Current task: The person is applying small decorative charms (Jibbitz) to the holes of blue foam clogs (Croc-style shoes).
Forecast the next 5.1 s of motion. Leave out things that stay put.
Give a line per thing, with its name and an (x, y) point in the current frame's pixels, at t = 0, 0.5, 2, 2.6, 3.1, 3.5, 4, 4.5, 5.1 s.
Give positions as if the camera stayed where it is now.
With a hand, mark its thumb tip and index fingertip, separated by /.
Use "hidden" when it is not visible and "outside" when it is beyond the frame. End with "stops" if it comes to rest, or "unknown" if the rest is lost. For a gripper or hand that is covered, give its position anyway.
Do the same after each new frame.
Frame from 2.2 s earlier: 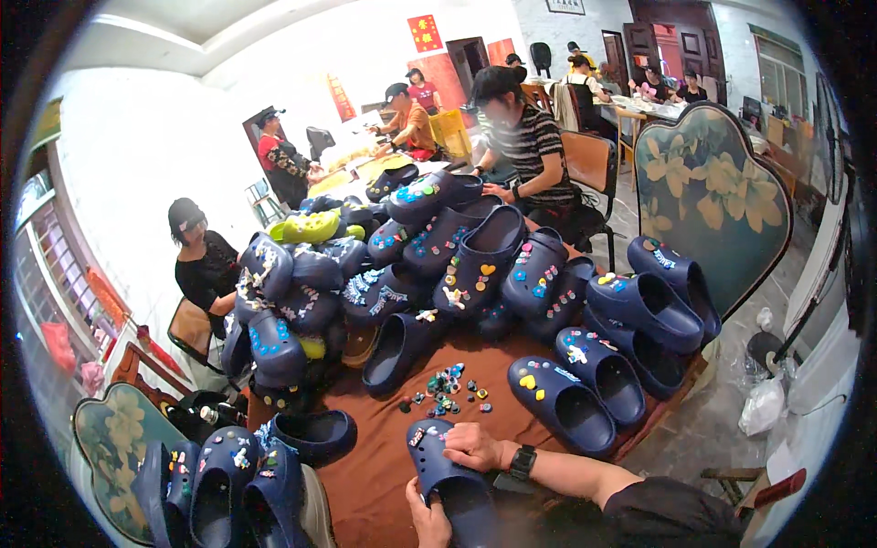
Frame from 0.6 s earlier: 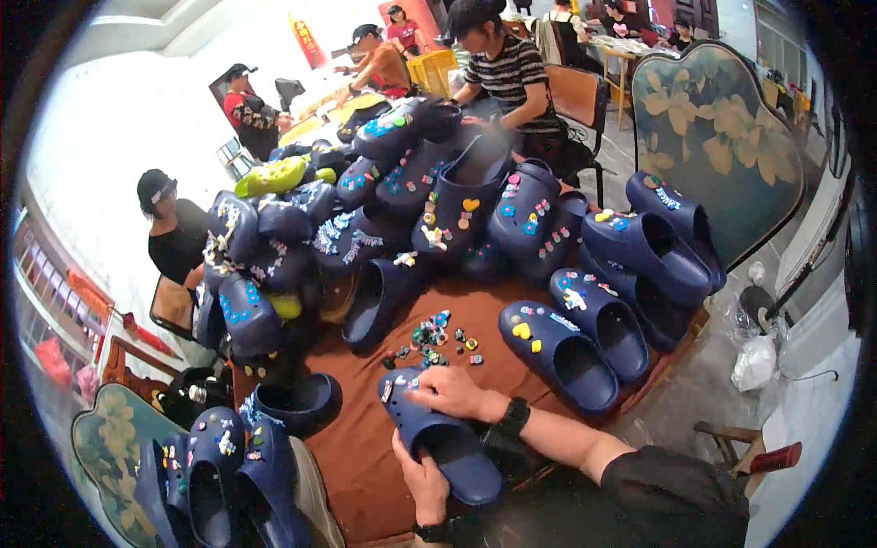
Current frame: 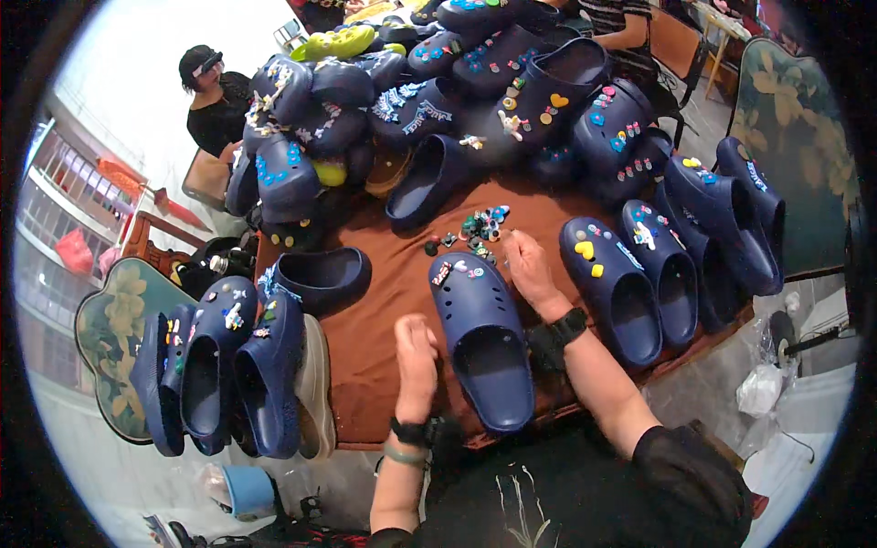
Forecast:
navy blue foam clog: (481, 337) (486, 345) (491, 358) (475, 351) (481, 357) (489, 358) (485, 369) (487, 360) (491, 366)
white and blue astronaut charm: hidden hidden hidden (426, 296) (427, 307) (427, 317) (428, 330) (416, 341) (406, 341)
left hand: (423, 324)/(423, 319) (451, 272)/(446, 260) (463, 285)/(452, 289) (439, 275)/(435, 297) (460, 286)/(444, 303) (440, 283)/(434, 300) (454, 340)/(443, 323) (405, 325)/(417, 318) (393, 345)/(400, 323)
right hand: (502, 238)/(504, 248) (468, 274)/(472, 262) (479, 272)/(485, 269) (478, 264)/(467, 255) (471, 273)/(458, 265) (459, 277)/(448, 271) (448, 303)/(446, 298) (461, 279)/(456, 275) (481, 253)/(478, 252)

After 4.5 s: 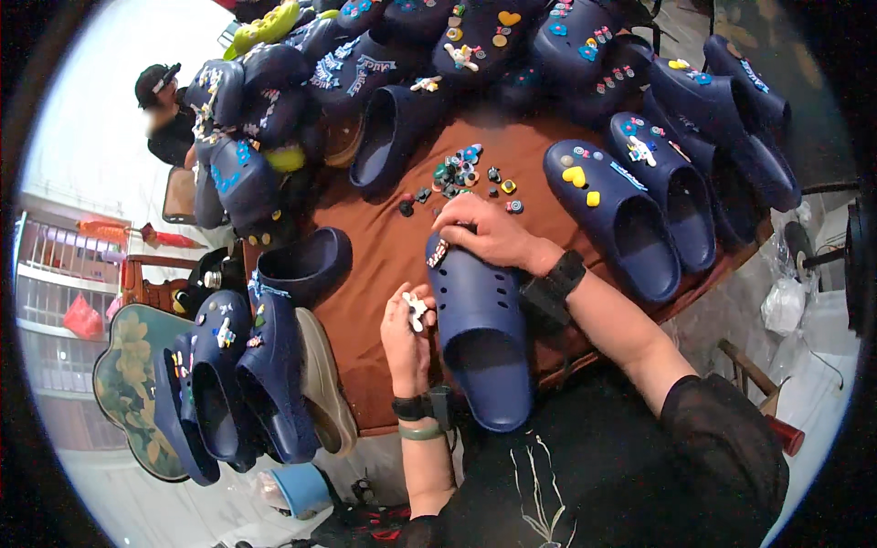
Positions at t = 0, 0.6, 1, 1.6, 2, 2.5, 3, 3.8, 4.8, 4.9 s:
navy blue foam clog: (481, 329) (484, 337) (484, 337) (484, 326) (485, 331) (481, 327) (484, 327) (483, 326) (474, 307) (474, 307)
white and blue astronaut charm: (414, 310) (398, 316) (446, 301) (502, 287) (499, 292) (503, 271) (499, 285) (495, 281) (492, 273) (492, 273)
left hand: (399, 296)/(410, 284) (384, 324)/(389, 297) (440, 304)/(427, 293) (474, 315)/(469, 290) (486, 310)/(483, 285) (475, 307)/(469, 288) (477, 306)/(474, 285) (484, 303)/(474, 280) (432, 306)/(430, 298) (439, 309)/(437, 295)
right hand: (445, 234)/(439, 231) (461, 201)/(459, 201) (470, 322)/(455, 302) (511, 285)/(511, 275) (508, 290)/(504, 280) (519, 274)/(511, 265) (523, 294)/(505, 285) (503, 258)/(504, 251) (490, 224)/(488, 220) (496, 228)/(495, 222)

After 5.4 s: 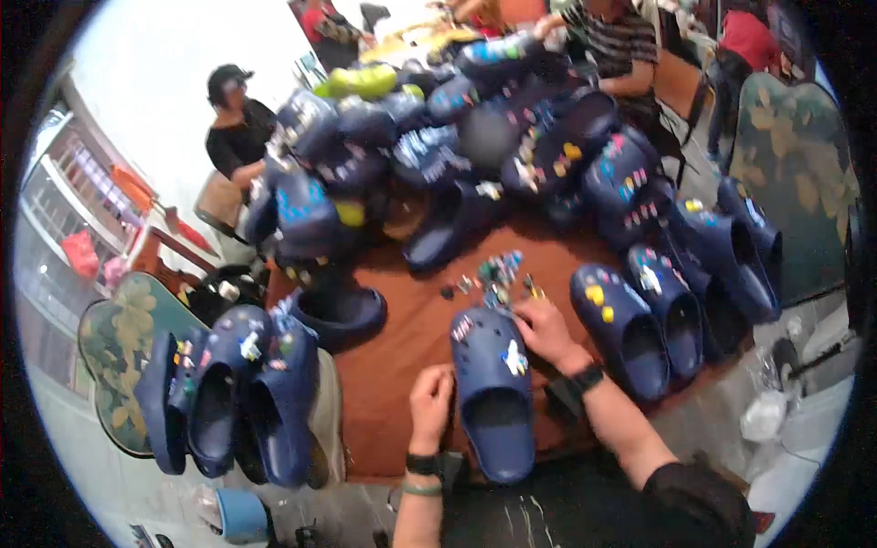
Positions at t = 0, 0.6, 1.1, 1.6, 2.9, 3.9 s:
left hand: (448, 376)/(449, 370) (453, 385)/(455, 377) (450, 391)/(452, 383) (451, 387)/(453, 380) (446, 389)/(449, 381) (451, 395)/(453, 387)

